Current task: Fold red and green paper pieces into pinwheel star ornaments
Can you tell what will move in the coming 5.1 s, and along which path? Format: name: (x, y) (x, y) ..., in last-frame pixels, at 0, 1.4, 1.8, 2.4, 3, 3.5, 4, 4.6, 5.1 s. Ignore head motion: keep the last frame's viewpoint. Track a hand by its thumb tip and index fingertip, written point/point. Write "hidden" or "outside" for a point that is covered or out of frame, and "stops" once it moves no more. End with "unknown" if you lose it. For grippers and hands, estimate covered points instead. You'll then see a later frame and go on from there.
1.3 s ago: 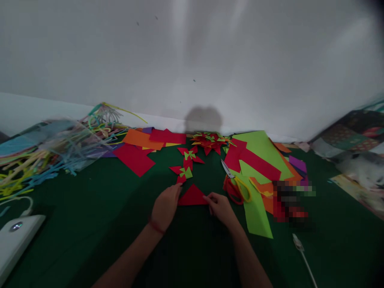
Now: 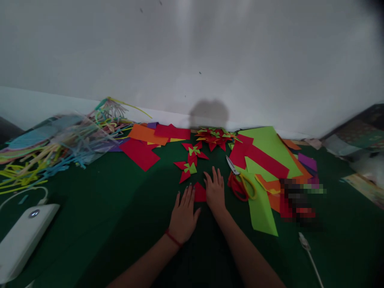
red folded paper triangle: (200, 194) (200, 194) (200, 194) (202, 195) (204, 194) (213, 188) (206, 187) (203, 195) (199, 194)
left hand: (200, 207)/(198, 190) (202, 196)/(204, 183) (201, 195)/(203, 182) (199, 204)/(201, 201) (203, 208)/(207, 202) (203, 209)/(212, 199) (192, 196)/(197, 194) (190, 203)/(198, 196) (194, 196)/(195, 198)
right hand: (206, 181)/(205, 173) (214, 186)/(207, 174) (219, 189)/(211, 180) (216, 196)/(215, 188) (210, 200)/(210, 201) (214, 196)/(214, 197) (216, 200)/(222, 184) (208, 203)/(203, 201) (204, 195)/(204, 196)

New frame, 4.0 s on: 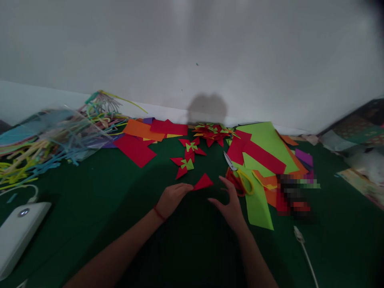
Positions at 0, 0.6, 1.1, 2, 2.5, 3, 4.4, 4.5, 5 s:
red folded paper triangle: (203, 183) (200, 191) (196, 189) (197, 189) (197, 190) (196, 190) (210, 187) (208, 186) (205, 188)
left hand: (188, 192)/(194, 190) (187, 199)/(195, 192) (191, 192)/(192, 194) (190, 190)/(194, 186) (193, 194)/(194, 187) (185, 194)/(194, 187) (198, 201)/(204, 189) (200, 204)/(205, 192) (199, 196)/(201, 189)
right hand: (213, 195)/(219, 179) (205, 198)/(200, 197) (201, 190)/(201, 192) (200, 188)/(201, 191) (200, 189)/(201, 187) (202, 189)/(203, 184) (208, 185)/(209, 185) (207, 185)/(209, 185) (214, 186)/(216, 180)

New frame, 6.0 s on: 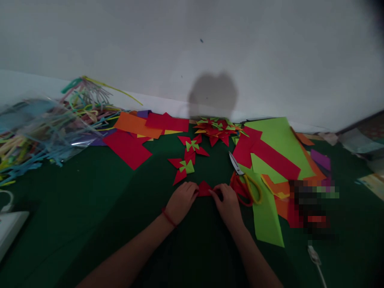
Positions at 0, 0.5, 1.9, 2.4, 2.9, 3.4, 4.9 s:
right hand: (212, 191)/(214, 193) (212, 190)/(214, 193) (224, 193)/(219, 189) (211, 192)/(213, 189) (209, 199)/(207, 194) (211, 184)/(204, 187) (211, 186)/(213, 184)

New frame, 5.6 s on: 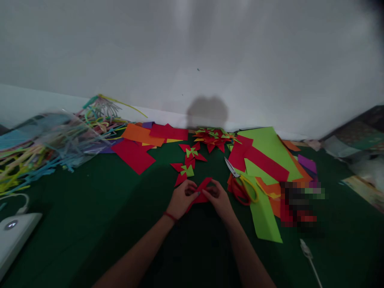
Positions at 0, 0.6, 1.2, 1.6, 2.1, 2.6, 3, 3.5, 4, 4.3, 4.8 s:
red folded paper triangle: (201, 193) (198, 187) (197, 185) (202, 187) (193, 172) (198, 161) (199, 159) (200, 160) (202, 159) (201, 159) (206, 157)
left hand: (198, 192)/(198, 189) (195, 184)/(192, 180) (199, 190)/(193, 188) (201, 196)/(201, 186) (196, 175)/(194, 171) (199, 163)/(199, 160) (204, 165)/(202, 161) (202, 162)/(205, 160) (205, 164)/(204, 160) (203, 163)/(203, 159) (206, 166)/(202, 161)
right hand: (205, 191)/(208, 180) (211, 187)/(207, 179) (209, 183)/(209, 178) (206, 187)/(204, 184) (208, 176)/(201, 172) (206, 173)/(201, 169) (205, 166)/(209, 165) (209, 161)/(214, 162) (209, 160)/(214, 161) (209, 158)/(212, 158) (212, 157)/(215, 165)

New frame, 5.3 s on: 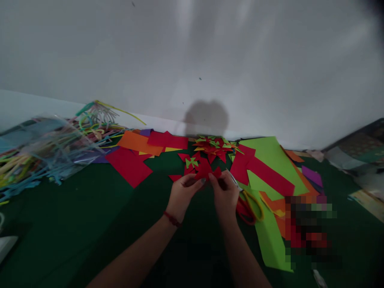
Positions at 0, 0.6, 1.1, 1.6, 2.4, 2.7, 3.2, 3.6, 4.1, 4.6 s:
red folded paper triangle: (205, 171) (207, 172) (202, 172) (201, 174) (199, 177) (199, 178) (202, 182) (207, 182) (210, 181) (205, 180)
left hand: (204, 179)/(201, 177) (203, 177)/(204, 179) (204, 180)/(203, 177) (204, 181)/(204, 178) (205, 187)/(207, 191) (207, 189)/(209, 196) (211, 195)/(213, 203) (206, 193)/(201, 209) (198, 182)/(199, 201) (198, 182)/(201, 182)
right hand: (211, 175)/(214, 183) (214, 175)/(215, 183) (210, 175)/(212, 181) (208, 175)/(209, 182) (206, 179)/(211, 186) (206, 179)/(211, 187) (208, 184)/(207, 189) (213, 181)/(213, 186) (214, 180)/(215, 185) (208, 185)/(210, 179)

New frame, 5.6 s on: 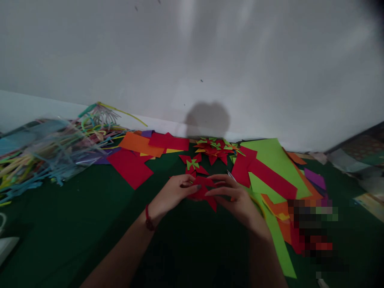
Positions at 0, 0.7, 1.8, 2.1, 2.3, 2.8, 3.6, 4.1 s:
red folded paper triangle: (205, 190) (206, 191) (205, 180) (205, 179) (204, 180) (205, 181) (207, 179) (211, 181)
left hand: (202, 186)/(203, 187) (204, 193)/(205, 190) (207, 187)/(207, 186) (206, 186)/(206, 186) (206, 186)/(207, 186) (206, 185)/(206, 186) (207, 185)/(210, 187) (210, 190)/(214, 190)
right hand: (213, 197)/(207, 195) (216, 199)/(209, 197) (211, 181)/(215, 182) (210, 181)/(215, 183) (210, 181)/(217, 178) (209, 181)/(211, 183) (212, 177)/(217, 184) (212, 179)/(216, 184)

